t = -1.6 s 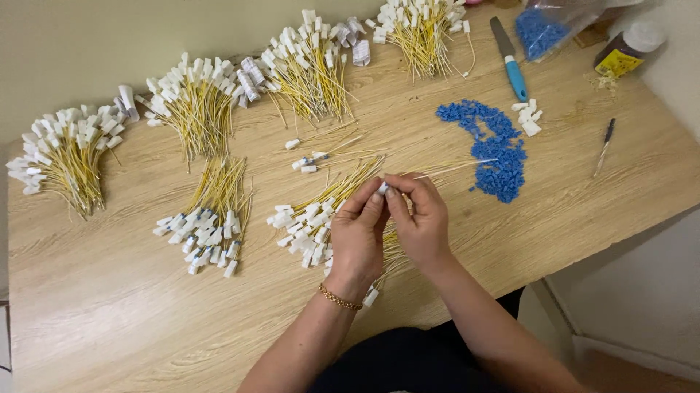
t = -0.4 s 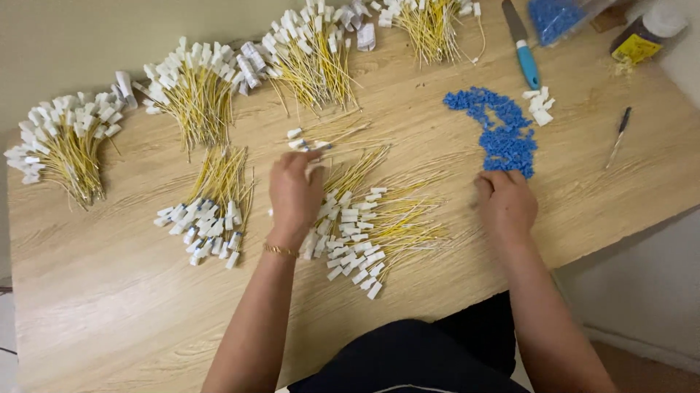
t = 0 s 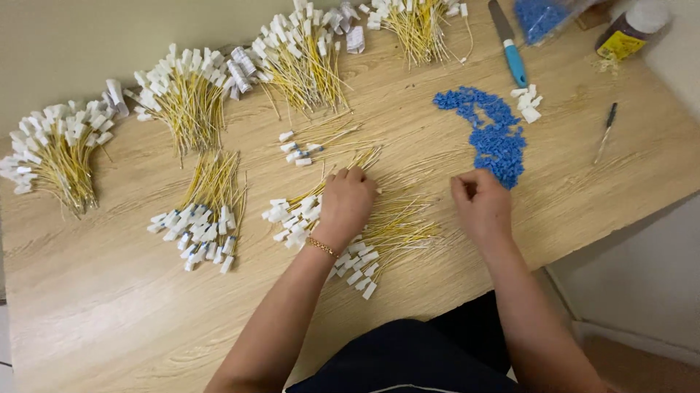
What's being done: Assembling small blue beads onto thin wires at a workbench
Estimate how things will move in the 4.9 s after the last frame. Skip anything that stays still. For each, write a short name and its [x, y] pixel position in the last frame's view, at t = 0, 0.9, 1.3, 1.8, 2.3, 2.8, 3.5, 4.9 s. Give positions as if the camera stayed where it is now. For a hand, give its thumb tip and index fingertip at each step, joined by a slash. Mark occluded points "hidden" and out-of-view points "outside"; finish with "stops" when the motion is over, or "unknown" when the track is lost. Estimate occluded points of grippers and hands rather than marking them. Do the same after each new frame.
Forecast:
white connector with thin wires: hidden [387, 171] [386, 171] [390, 173] [388, 172] [333, 135] hidden hidden
left hand: [371, 193]/[369, 191] [390, 180]/[386, 162] [377, 175]/[384, 165] [386, 179]/[388, 166] [381, 178]/[386, 163] [335, 143]/[335, 138] [327, 187]/[329, 178] [377, 185]/[380, 171]
right hand: [454, 182]/[460, 182] [401, 173]/[400, 166] [399, 169]/[400, 162] [397, 168]/[397, 163] [394, 177]/[391, 162] [448, 176]/[453, 168] [469, 172]/[477, 173] [412, 177]/[403, 172]

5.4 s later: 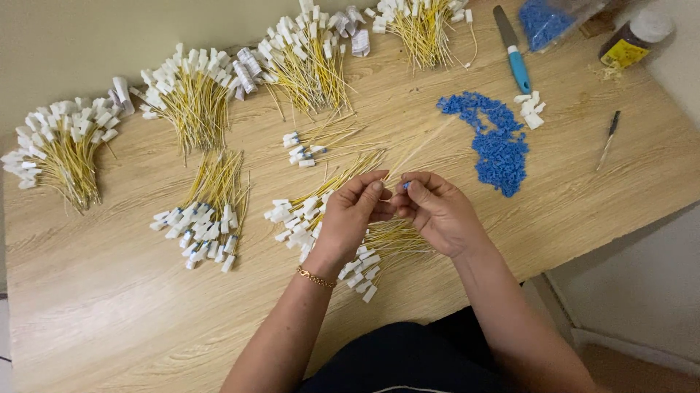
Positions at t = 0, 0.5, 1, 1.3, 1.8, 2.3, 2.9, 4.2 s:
white connector with thin wires: [387, 180] [389, 186] [394, 189] [397, 187] [393, 185] [400, 184] [389, 183] [317, 171]
left hand: [377, 184]/[385, 175] [389, 192]/[390, 182] [396, 197]/[395, 181] [395, 195]/[395, 178] [395, 190]/[393, 174] [401, 191]/[399, 173] [388, 187]/[391, 175] [364, 218]/[360, 208]
right hand: [411, 184]/[403, 178] [412, 184]/[407, 177] [402, 181]/[399, 179] [407, 188]/[402, 180] [406, 187]/[400, 176] [413, 179]/[407, 172] [397, 195]/[388, 177] [471, 167]/[478, 165]

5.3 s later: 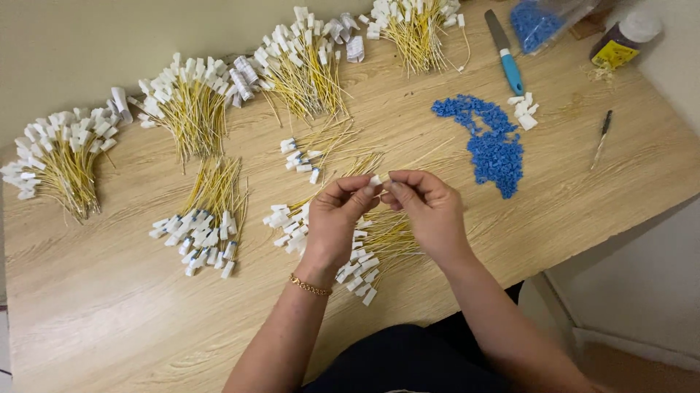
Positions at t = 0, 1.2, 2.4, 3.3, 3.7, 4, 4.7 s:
white connector with thin wires: [376, 180] [393, 181] hidden hidden hidden hidden hidden
white connector with thin wires: hidden hidden hidden hidden [367, 209] [365, 175] [368, 173]
left hand: [372, 188]/[369, 180] [392, 194]/[389, 189] [304, 156]/[299, 144] [355, 223]/[351, 215] [362, 216]/[363, 209] [360, 183]/[362, 176] [363, 182]/[361, 166]
right hand: [393, 185]/[391, 177] [402, 179]/[399, 172] [472, 186]/[485, 184] [473, 182]/[481, 178] [466, 182]/[476, 173] [460, 173]/[467, 171] [385, 171]/[387, 164]

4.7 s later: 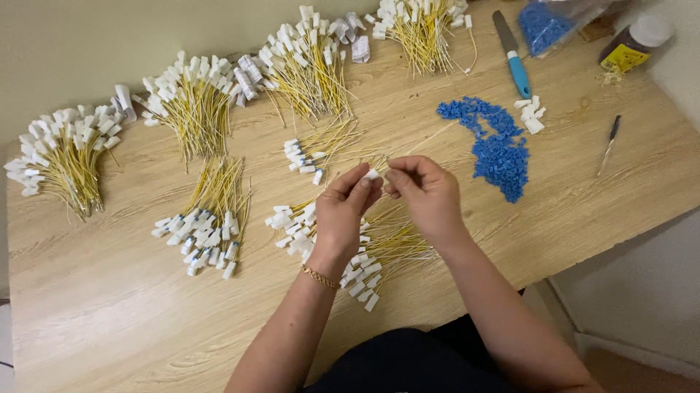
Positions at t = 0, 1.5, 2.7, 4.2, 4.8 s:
left hand: [368, 182]/[367, 166] [381, 183]/[380, 170] [337, 202]/[337, 197] [382, 196]/[379, 177] [376, 194]/[377, 178]
right hand: [391, 172]/[393, 165] [393, 176]/[389, 163] [473, 174]/[476, 173] [377, 179]/[377, 173] [386, 191]/[373, 175]

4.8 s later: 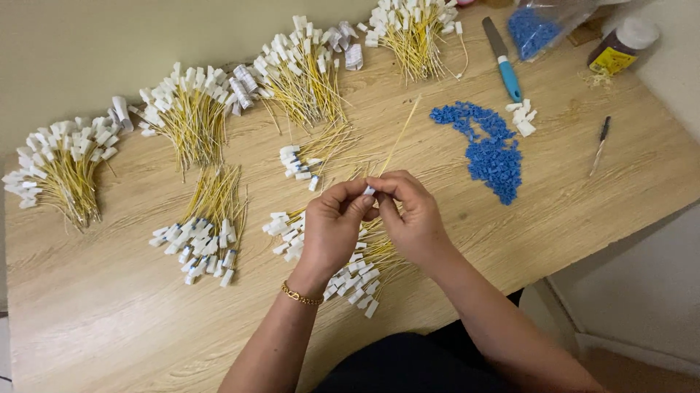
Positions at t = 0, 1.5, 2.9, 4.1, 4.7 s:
white connector with thin wires: hidden hidden [339, 205] [346, 183] [337, 171]
left hand: [372, 197]/[372, 181] [324, 204]/[316, 200] [344, 213]/[346, 198] [336, 181]/[337, 170] [335, 179]/[334, 163]
right hand: [381, 193]/[367, 178] [469, 176]/[471, 167] [457, 158]/[462, 158] [462, 172]/[463, 169] [451, 165]/[460, 163]

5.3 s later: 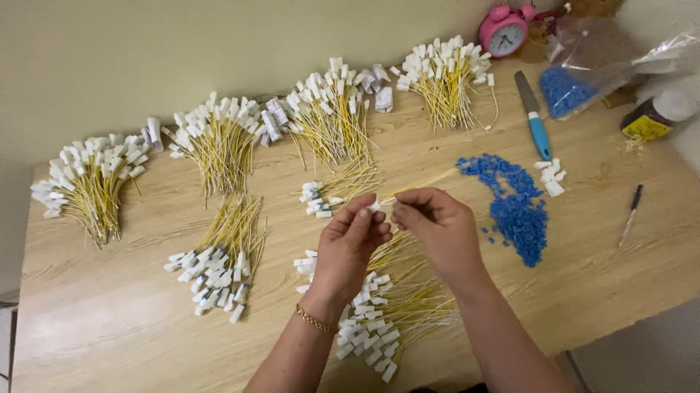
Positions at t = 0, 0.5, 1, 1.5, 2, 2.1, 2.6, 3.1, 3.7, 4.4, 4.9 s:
white connector with thin wires: [375, 206] [371, 198] [387, 211] [390, 214] [384, 215] [387, 213] [310, 199] hidden hidden hidden hidden
white connector with thin wires: hidden hidden hidden hidden hidden hidden hidden [343, 264] [367, 227] [393, 228] [389, 229]
left hand: [366, 212]/[373, 196] [369, 207]/[370, 189] [383, 220]/[382, 203] [383, 222]/[383, 206] [381, 218]/[381, 204] [381, 217]/[382, 203] [315, 205]/[309, 188] [351, 275]/[352, 260] [367, 236]/[367, 226] [396, 237]/[393, 224] [385, 234]/[386, 224]
right hand: [397, 209]/[399, 200] [391, 193]/[394, 187] [393, 204]/[395, 200] [395, 215]/[390, 208] [393, 228]/[389, 205] [395, 228]/[392, 203] [483, 226]/[490, 222] [468, 213]/[468, 207] [395, 230]/[395, 222] [408, 223]/[401, 220] [396, 237]/[392, 224]

